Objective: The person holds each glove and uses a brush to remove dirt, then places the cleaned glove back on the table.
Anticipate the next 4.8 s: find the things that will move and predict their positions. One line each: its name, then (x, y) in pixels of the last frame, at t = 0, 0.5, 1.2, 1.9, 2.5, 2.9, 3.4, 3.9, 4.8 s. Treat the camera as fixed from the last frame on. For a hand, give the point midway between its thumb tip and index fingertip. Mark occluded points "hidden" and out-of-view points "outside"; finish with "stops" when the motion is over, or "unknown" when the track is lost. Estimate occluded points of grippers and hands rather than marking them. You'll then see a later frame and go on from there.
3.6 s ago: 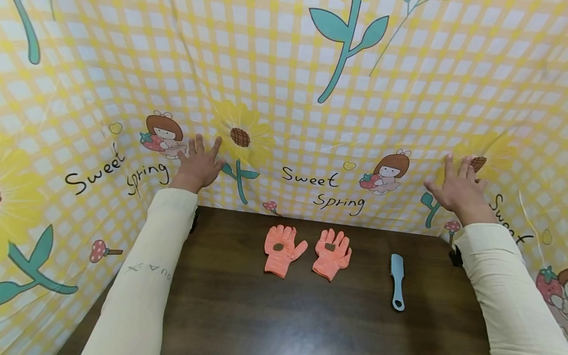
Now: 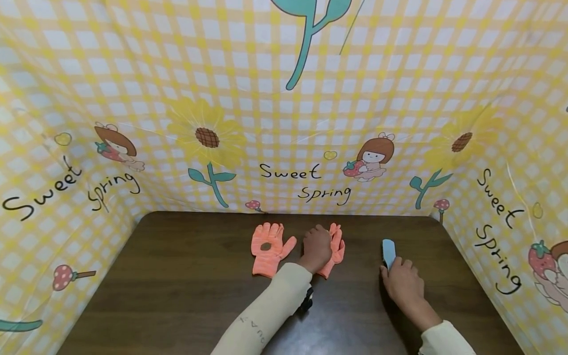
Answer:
orange knit glove: (335, 249) (332, 251) (333, 236) (333, 244) (330, 242) (326, 238) (327, 239) (328, 238) (322, 237)
light blue brush: (390, 263) (390, 259) (375, 244) (352, 238) (340, 243) (347, 243) (352, 239) (345, 242) (357, 244)
left hand: (314, 239) (315, 233) (320, 226) (323, 228) (314, 225) (310, 226) (312, 226) (311, 224) (302, 226)
right hand: (380, 267) (383, 266) (365, 246) (341, 241) (328, 247) (335, 246) (339, 242) (335, 246) (343, 246)

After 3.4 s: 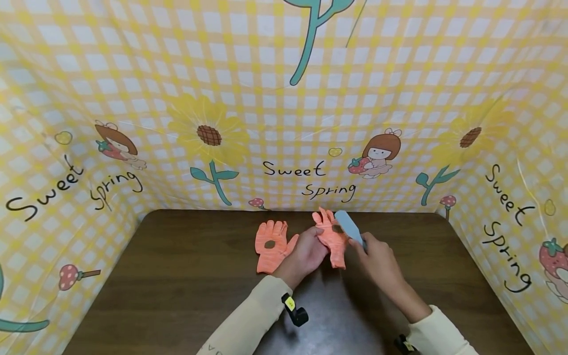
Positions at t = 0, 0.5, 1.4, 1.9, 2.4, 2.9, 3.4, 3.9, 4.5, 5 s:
light blue brush: (358, 238) (350, 240) (362, 243) (357, 240) (365, 243) (348, 246) (348, 244) (353, 244) (347, 245) (354, 243)

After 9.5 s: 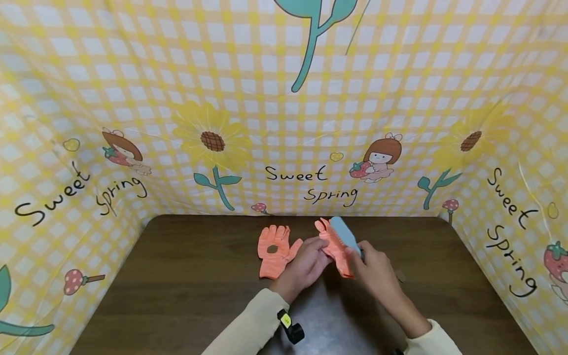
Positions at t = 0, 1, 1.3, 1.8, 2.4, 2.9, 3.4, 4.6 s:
light blue brush: (353, 246) (356, 247) (359, 245) (367, 241) (354, 246) (359, 244) stops

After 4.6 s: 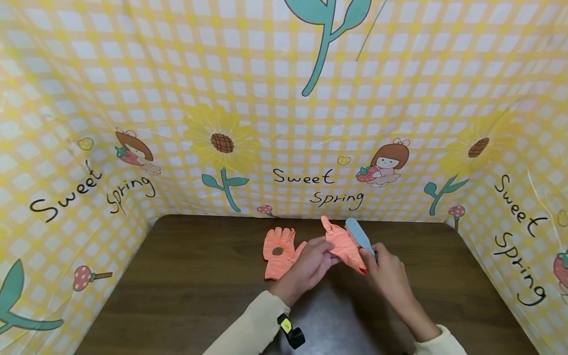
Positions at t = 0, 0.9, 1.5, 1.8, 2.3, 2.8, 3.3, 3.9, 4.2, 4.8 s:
light blue brush: (367, 246) (360, 250) (360, 251) (363, 250) (371, 247) (353, 255) (360, 251) (373, 247) (367, 248) (361, 251)
right hand: (354, 250) (345, 254) (347, 254) (350, 253) (358, 250) (343, 258) (348, 254) (361, 249) (354, 251) (349, 256)

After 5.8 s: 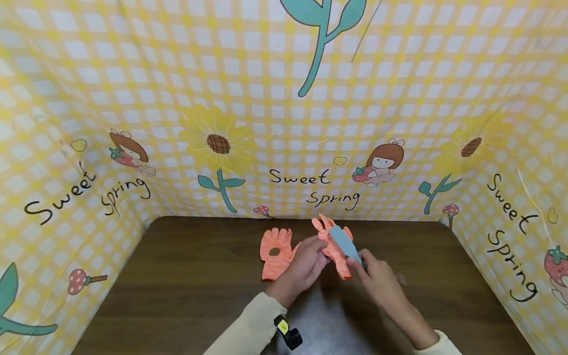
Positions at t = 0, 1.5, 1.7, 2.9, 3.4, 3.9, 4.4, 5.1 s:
light blue brush: (353, 253) (363, 251) (358, 252) (353, 251) (363, 250) (367, 245) (358, 250) (363, 248)
right hand: (341, 258) (349, 255) (344, 258) (342, 256) (349, 254) (352, 250) (347, 255) (351, 252)

